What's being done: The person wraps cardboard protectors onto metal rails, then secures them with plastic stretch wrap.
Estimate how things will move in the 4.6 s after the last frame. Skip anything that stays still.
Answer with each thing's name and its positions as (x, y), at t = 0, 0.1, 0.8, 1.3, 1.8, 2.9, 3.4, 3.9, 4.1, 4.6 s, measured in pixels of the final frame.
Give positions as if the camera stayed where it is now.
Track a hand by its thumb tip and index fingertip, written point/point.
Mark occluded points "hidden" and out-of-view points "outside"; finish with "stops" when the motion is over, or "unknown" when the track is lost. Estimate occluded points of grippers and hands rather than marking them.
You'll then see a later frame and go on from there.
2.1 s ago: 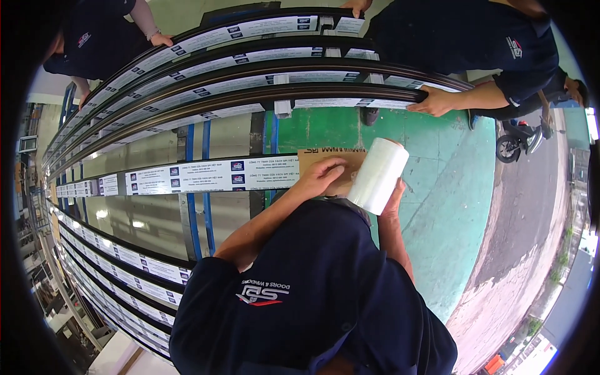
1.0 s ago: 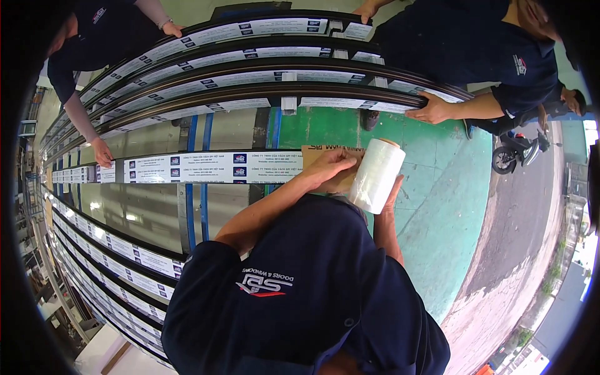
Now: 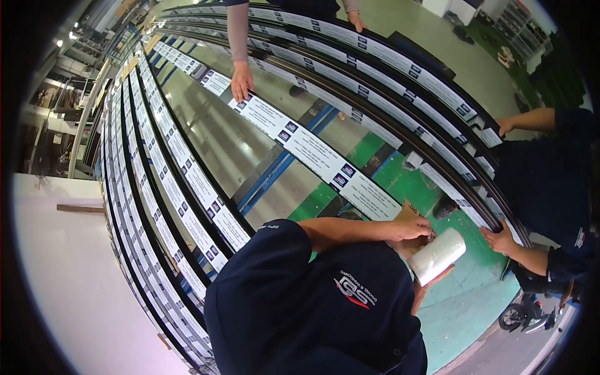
roll of clear plastic stretch wrap: (437, 256) (437, 256) (428, 251) (421, 263) (419, 260) (415, 256) (417, 259) (417, 258) (418, 257) (416, 253)
left hand: (432, 234)/(431, 237) (431, 234)/(426, 233) (420, 219)/(422, 218) (406, 215)/(399, 210) (388, 242)/(408, 227) (414, 241)/(410, 247) (416, 241)/(415, 242) (420, 231)/(415, 236) (430, 229)/(427, 235) (413, 230)/(415, 229)
right hand: (452, 268)/(446, 250) (451, 267)/(447, 250) (446, 259)/(436, 245) (435, 268)/(427, 256) (436, 268)/(427, 251) (433, 270)/(424, 246) (436, 271)/(428, 248) (437, 271)/(429, 249) (437, 270)/(430, 247) (431, 266)/(424, 244)

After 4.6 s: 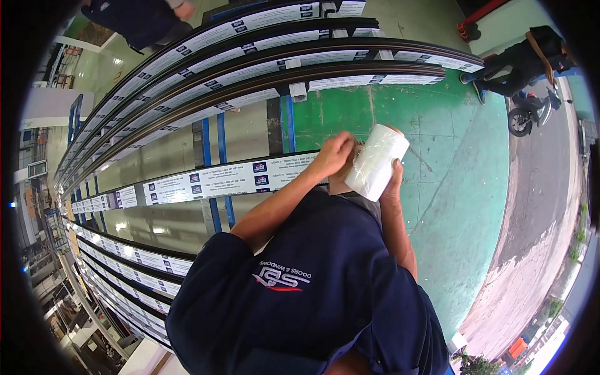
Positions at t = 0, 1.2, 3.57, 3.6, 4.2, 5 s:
roll of clear plastic stretch wrap: (377, 162) (377, 174) (379, 202) (377, 203) (368, 199) (357, 205)
left hand: (355, 147)/(355, 144) (351, 158)/(354, 148) (358, 142)/(358, 139) (358, 142)/(358, 138) (360, 142)/(359, 138) (357, 146)/(354, 144)
right hand: (399, 161)/(378, 147) (390, 173)/(389, 165) (388, 194)/(391, 194) (388, 195)/(391, 195) (375, 188)/(376, 191) (381, 187)/(365, 185)

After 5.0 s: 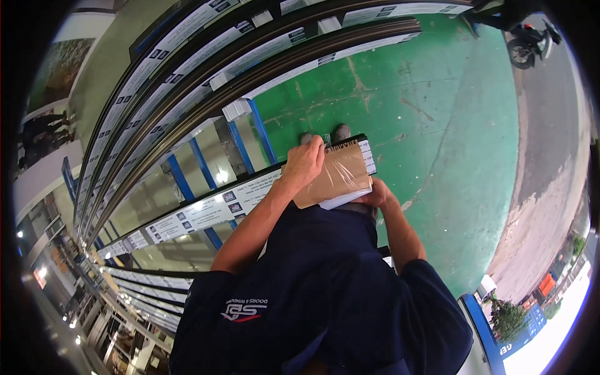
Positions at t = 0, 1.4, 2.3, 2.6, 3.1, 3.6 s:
roll of clear plastic stretch wrap: (345, 197) (306, 108) (315, 140) (336, 167) (341, 179) (335, 186)
left hand: (322, 147)/(318, 146) (319, 154)/(314, 148) (331, 152)/(316, 130) (315, 153)/(308, 150) (300, 182)/(295, 160) (291, 179)/(277, 166)
right hand: (367, 173)/(350, 172) (325, 106)/(317, 108) (341, 126)/(326, 112) (362, 150)/(343, 135) (363, 181)/(349, 159) (359, 175)/(337, 164)

